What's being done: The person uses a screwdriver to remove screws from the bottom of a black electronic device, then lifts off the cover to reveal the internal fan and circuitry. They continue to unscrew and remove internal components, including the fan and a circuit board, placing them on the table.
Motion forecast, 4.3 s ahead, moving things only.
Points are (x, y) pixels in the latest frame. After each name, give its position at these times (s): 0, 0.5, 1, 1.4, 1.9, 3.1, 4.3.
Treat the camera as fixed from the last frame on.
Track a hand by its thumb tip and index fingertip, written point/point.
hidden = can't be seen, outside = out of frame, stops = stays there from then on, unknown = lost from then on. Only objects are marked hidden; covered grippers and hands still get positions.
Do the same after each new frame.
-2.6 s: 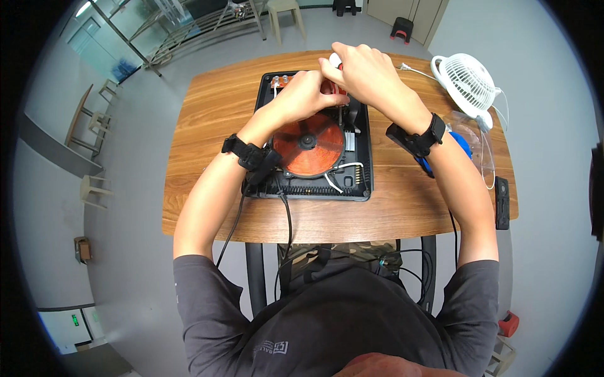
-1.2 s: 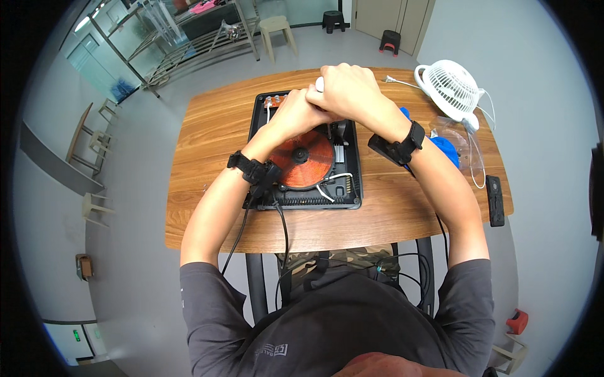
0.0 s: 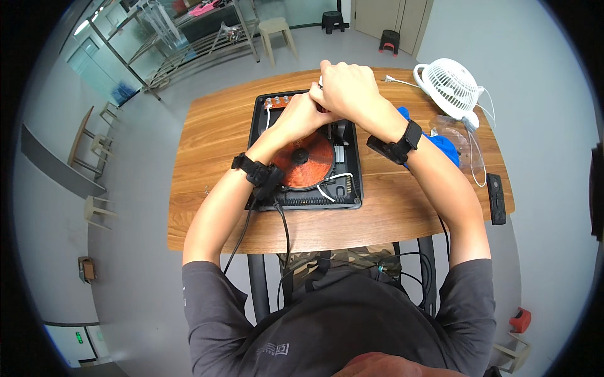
red and white screwdriver: (321, 87) (319, 96) (320, 96) (324, 94) (322, 91) (330, 91) (328, 97)
left hand: (340, 115)/(329, 108) (336, 119)/(328, 110) (335, 121)/(327, 116) (339, 119)/(332, 109) (338, 120)/(328, 111) (338, 119)/(324, 109) (324, 128)/(318, 118)

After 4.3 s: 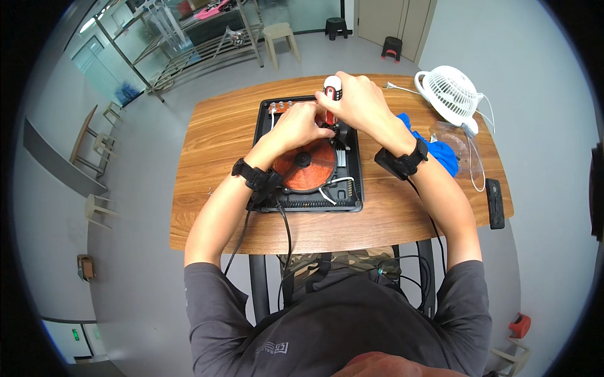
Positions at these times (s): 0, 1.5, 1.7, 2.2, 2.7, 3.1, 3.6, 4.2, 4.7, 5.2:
red and white screwdriver: (331, 102) (340, 111) (323, 118) (277, 142) (268, 156) (269, 159) (263, 154) (262, 152) (258, 149) (259, 147)
left hand: (327, 133)/(321, 123) (304, 135)/(300, 133) (250, 151)/(247, 151) (219, 190)/(217, 189) (218, 182)/(217, 179) (260, 176)/(258, 166) (271, 175)/(263, 161) (277, 174)/(270, 159) (277, 169)/(267, 156) (273, 172)/(266, 161)
right hand: (318, 96)/(336, 90) (328, 97)/(350, 95) (308, 108)/(327, 104) (262, 139)/(279, 128) (254, 154)/(269, 140) (255, 159)/(267, 144) (249, 163)/(264, 144) (245, 159)/(261, 139) (248, 155)/(258, 136) (259, 150)/(271, 136)

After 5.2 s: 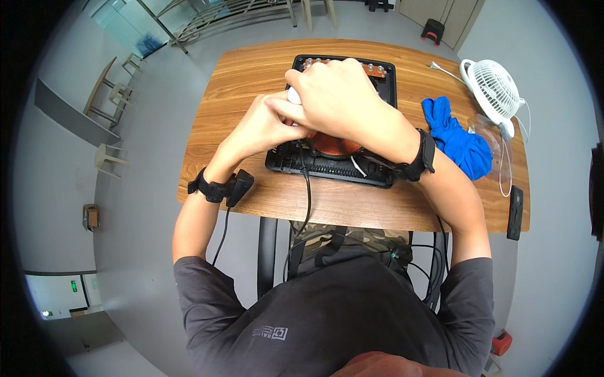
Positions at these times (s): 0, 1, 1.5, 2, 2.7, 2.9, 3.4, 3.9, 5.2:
red and white screwdriver: (293, 100) (298, 98) (302, 97) (300, 96) (298, 97) (294, 97) (300, 100) (314, 91) (319, 93)
left hand: (304, 130)/(298, 117) (313, 124)/(306, 109) (318, 126)/(313, 110) (314, 123)/(305, 111) (310, 132)/(299, 121) (314, 128)/(302, 118) (304, 150)/(304, 141) (311, 151)/(309, 144) (243, 140)/(238, 139)
right hand: (294, 103)/(309, 90) (288, 106)/(306, 85) (294, 102)/(310, 84) (290, 107)/(308, 83) (288, 107)/(303, 78) (287, 108)/(304, 84) (287, 101)/(306, 82) (299, 92)/(320, 76) (306, 89)/(327, 77)

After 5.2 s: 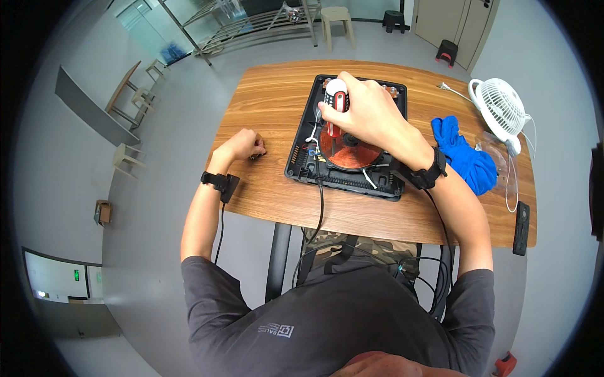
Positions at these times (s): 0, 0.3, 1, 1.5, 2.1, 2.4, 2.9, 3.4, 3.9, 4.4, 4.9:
red and white screwdriver: (336, 109) (340, 106) (377, 103) (386, 105) (384, 106) (384, 106) (381, 103) (372, 101) (340, 95) (314, 98) (316, 99)
round copper induction coil: (349, 143) (349, 143) (349, 143) (349, 138) (353, 138) (355, 134) (357, 128) (364, 132) (364, 135) (358, 143) (358, 143)
left hand: (264, 151)/(260, 149) (266, 152)/(261, 150) (324, 134)/(318, 126) (330, 123)/(326, 129) (329, 118)/(327, 125) (334, 115)/(331, 120) (333, 110)/(332, 115) (344, 112)/(342, 120) (334, 115)/(341, 123) (308, 119)/(314, 113) (318, 121)/(317, 116)
right hand: (324, 105)/(343, 95) (328, 105)/(346, 95) (366, 90)/(384, 87) (375, 96)/(391, 92) (374, 96)/(388, 92) (373, 95)/(389, 92) (371, 93)/(390, 90) (358, 96)/(378, 90) (326, 94)/(343, 83) (301, 98)/(318, 84) (304, 102)/(322, 90)

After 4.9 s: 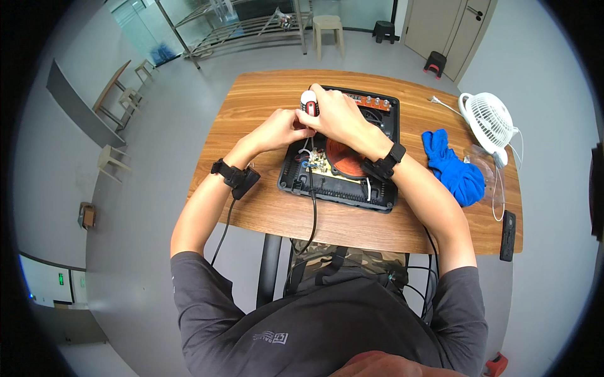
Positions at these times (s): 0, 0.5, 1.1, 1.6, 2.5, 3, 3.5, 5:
red and white screwdriver: (310, 110) (311, 111) (310, 109) (307, 115) (292, 106) (292, 110) hidden hidden
right hand: (298, 113)/(317, 101) (300, 113)/(317, 103) (299, 113)/(316, 101) (301, 100)/(316, 99) (298, 111)/(310, 109) (296, 113)/(300, 105) (283, 108)/(306, 104) (295, 115)/(300, 110)

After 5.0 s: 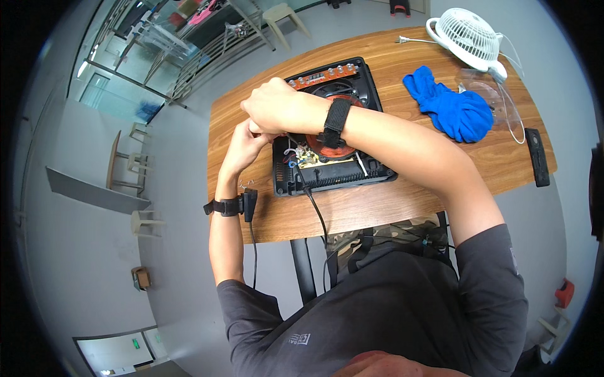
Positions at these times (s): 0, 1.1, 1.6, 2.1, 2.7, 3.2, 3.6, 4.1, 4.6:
red and white screwdriver: hidden hidden hidden (251, 115) (253, 113) (247, 105) (246, 117) (236, 125) (254, 115)
left hand: (277, 135)/(275, 127) (278, 134)/(274, 127) (278, 134)/(274, 128) (281, 134)/(278, 130) (283, 133)/(275, 129) (281, 146)/(276, 141) (277, 151)/(271, 148) (254, 167)/(254, 166) (256, 169)/(255, 169)
right hand: (261, 124)/(265, 116) (252, 122)/(258, 106) (254, 123)/(256, 105) (256, 125)/(259, 103) (255, 121)/(261, 104) (246, 112)/(255, 95) (238, 117)/(247, 100) (221, 125)/(236, 106) (242, 114)/(256, 98)

